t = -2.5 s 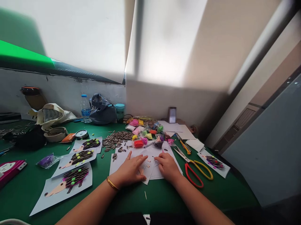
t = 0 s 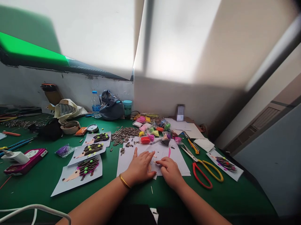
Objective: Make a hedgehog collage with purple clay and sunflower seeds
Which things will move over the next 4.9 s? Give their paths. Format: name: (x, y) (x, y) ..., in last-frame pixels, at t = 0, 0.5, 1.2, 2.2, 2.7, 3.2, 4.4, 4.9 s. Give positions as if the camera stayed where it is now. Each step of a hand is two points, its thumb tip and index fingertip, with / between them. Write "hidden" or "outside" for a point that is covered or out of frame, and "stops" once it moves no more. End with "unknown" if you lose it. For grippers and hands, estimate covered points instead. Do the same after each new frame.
white card with hedgehog outline: (154, 164) (154, 164) (154, 164) (154, 164) (154, 163) (147, 159) (146, 161) (146, 161)
left hand: (155, 173)/(156, 153) (155, 173)/(156, 153) (155, 173)/(156, 154) (155, 174)/(156, 153) (154, 176)/(156, 152) (144, 172)/(149, 149) (141, 166)/(146, 149) (142, 166)/(146, 149)

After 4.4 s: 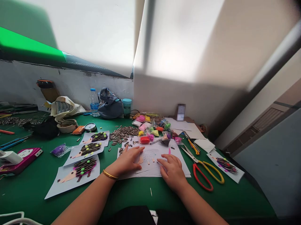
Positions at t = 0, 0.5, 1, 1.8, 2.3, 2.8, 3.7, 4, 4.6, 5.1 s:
white card with hedgehog outline: (145, 161) (145, 162) (146, 161) (152, 161) (158, 160) (158, 160) (161, 159) (158, 159) (158, 159) (156, 163)
left hand: (141, 167)/(145, 149) (141, 167)/(146, 149) (140, 166)/(148, 150) (146, 175)/(150, 151) (146, 173)/(150, 151) (147, 173)/(150, 153) (157, 175)/(158, 159) (151, 171)/(153, 153) (151, 171)/(153, 153) (151, 159)/(151, 155)
right hand: (163, 166)/(158, 160) (159, 169)/(153, 162) (154, 176)/(149, 167) (169, 158)/(162, 152) (167, 164)/(160, 164) (165, 168)/(154, 165) (167, 160)/(160, 158) (161, 164)/(159, 163) (164, 157)/(162, 159) (150, 157)/(148, 151)

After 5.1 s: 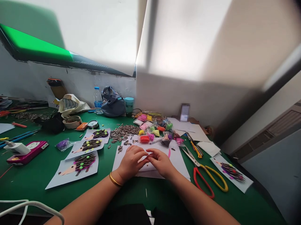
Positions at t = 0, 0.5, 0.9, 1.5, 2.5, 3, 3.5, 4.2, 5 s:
bag of black clay: (166, 142) (166, 142) (165, 141) (164, 141) (153, 153) (151, 156) (151, 157) (150, 157) (153, 155)
left hand: (148, 159)/(148, 155) (146, 157)/(147, 158) (138, 149)/(138, 153) (137, 149)/(137, 150) (140, 151)/(141, 153) (145, 153)/(146, 154) (146, 156)/(148, 154) (144, 154)/(145, 155) (142, 151)/(144, 151)
right hand: (147, 157)/(146, 151) (147, 155)/(145, 150) (164, 143)/(163, 138) (167, 145)/(165, 140) (157, 157)/(152, 151) (155, 159)/(150, 152) (155, 159)/(149, 153) (155, 159)/(150, 153) (157, 158)/(152, 152)

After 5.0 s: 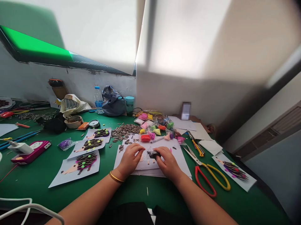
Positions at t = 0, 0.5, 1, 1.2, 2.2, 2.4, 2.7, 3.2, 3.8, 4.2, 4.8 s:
bag of black clay: (153, 154) (158, 150) (162, 147) (162, 147) (161, 148) (161, 148) (161, 147) (161, 147) (161, 147) (160, 148) (152, 153)
left hand: (143, 150)/(145, 150) (142, 151)/(142, 153) (141, 150)/(143, 149) (140, 149)/(138, 151) (142, 155)/(144, 156) (141, 155)/(144, 156) (140, 153)/(143, 153) (135, 157)/(142, 157) (135, 156)/(142, 157) (133, 151)/(140, 150) (144, 155)/(147, 152)
right hand: (157, 156)/(153, 151) (162, 152)/(158, 146) (165, 149)/(162, 143) (165, 148)/(162, 143) (164, 149)/(161, 144) (164, 149)/(161, 144) (164, 149)/(161, 144) (164, 149)/(161, 144) (164, 149)/(161, 144) (163, 150)/(160, 145) (157, 156)/(152, 150)

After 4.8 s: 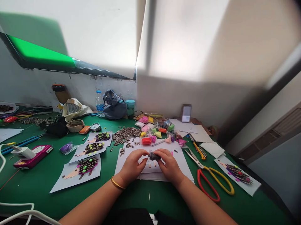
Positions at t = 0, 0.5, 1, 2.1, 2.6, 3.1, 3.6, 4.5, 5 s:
bag of black clay: (154, 156) (155, 159) (155, 159) (154, 160) (155, 158) (164, 149) stops
bag of brown clay: (177, 137) (177, 137) (177, 137) (177, 137) (177, 137) (177, 137) (178, 130) (156, 159) (154, 160)
left hand: (146, 159)/(149, 155) (149, 159)/(150, 155) (150, 160)/(150, 157) (150, 160)/(150, 158) (150, 160)/(154, 159) (143, 153)/(147, 150) (143, 154)/(146, 152) (148, 157)/(150, 156) (152, 161)/(153, 159)
right hand: (159, 159)/(154, 153) (154, 164)/(153, 151) (155, 162)/(152, 154) (153, 163)/(150, 156) (154, 162)/(152, 153) (167, 140)/(167, 140) (178, 134)/(178, 131) (153, 164)/(151, 157) (155, 163)/(153, 160)

